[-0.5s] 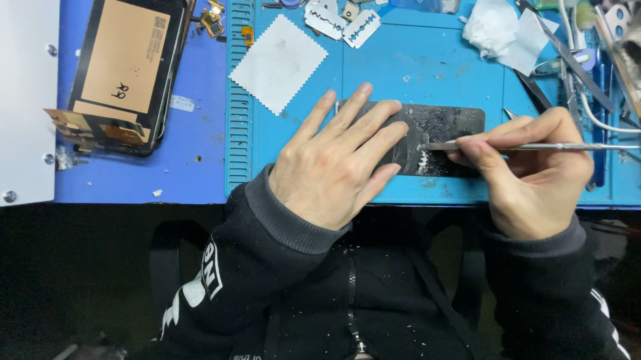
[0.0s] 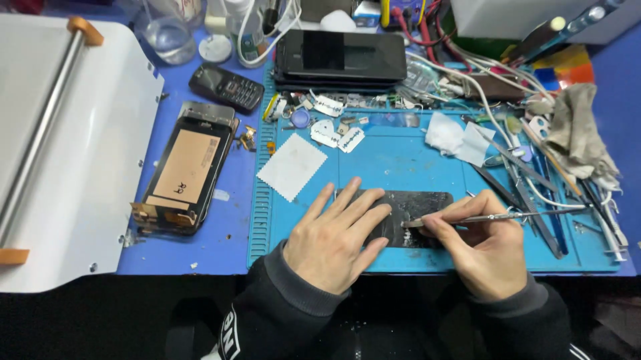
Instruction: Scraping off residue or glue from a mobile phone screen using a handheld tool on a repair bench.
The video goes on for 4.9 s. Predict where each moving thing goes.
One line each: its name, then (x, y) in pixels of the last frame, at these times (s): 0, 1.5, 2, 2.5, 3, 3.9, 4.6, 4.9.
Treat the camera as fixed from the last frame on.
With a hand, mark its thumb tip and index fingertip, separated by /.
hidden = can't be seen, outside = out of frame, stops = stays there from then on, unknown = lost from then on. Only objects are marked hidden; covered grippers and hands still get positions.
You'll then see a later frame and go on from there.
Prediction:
metal scalpel-like scraping tool: (494, 217) (493, 226) (500, 225) (495, 226) (497, 224) (495, 223) (492, 227) (492, 230)
right hand: (432, 223)/(450, 218) (432, 225)/(452, 227) (432, 221)/(459, 230) (438, 218)/(463, 220) (442, 216)/(467, 225) (437, 221)/(456, 223) (432, 226)/(455, 227) (433, 226)/(454, 229)

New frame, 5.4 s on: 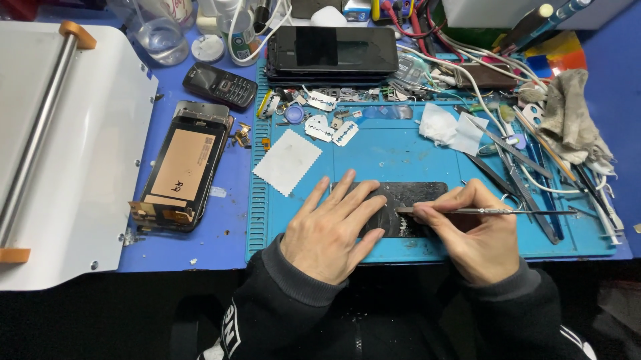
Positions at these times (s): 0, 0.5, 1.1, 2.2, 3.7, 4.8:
metal scalpel-like scraping tool: (486, 211) (503, 204) (494, 201) (490, 203) stops
right hand: (424, 212)/(445, 213) (447, 206)/(475, 192) (445, 199)/(468, 193) (442, 200)/(466, 198) (436, 201)/(461, 196) (436, 200)/(461, 198)

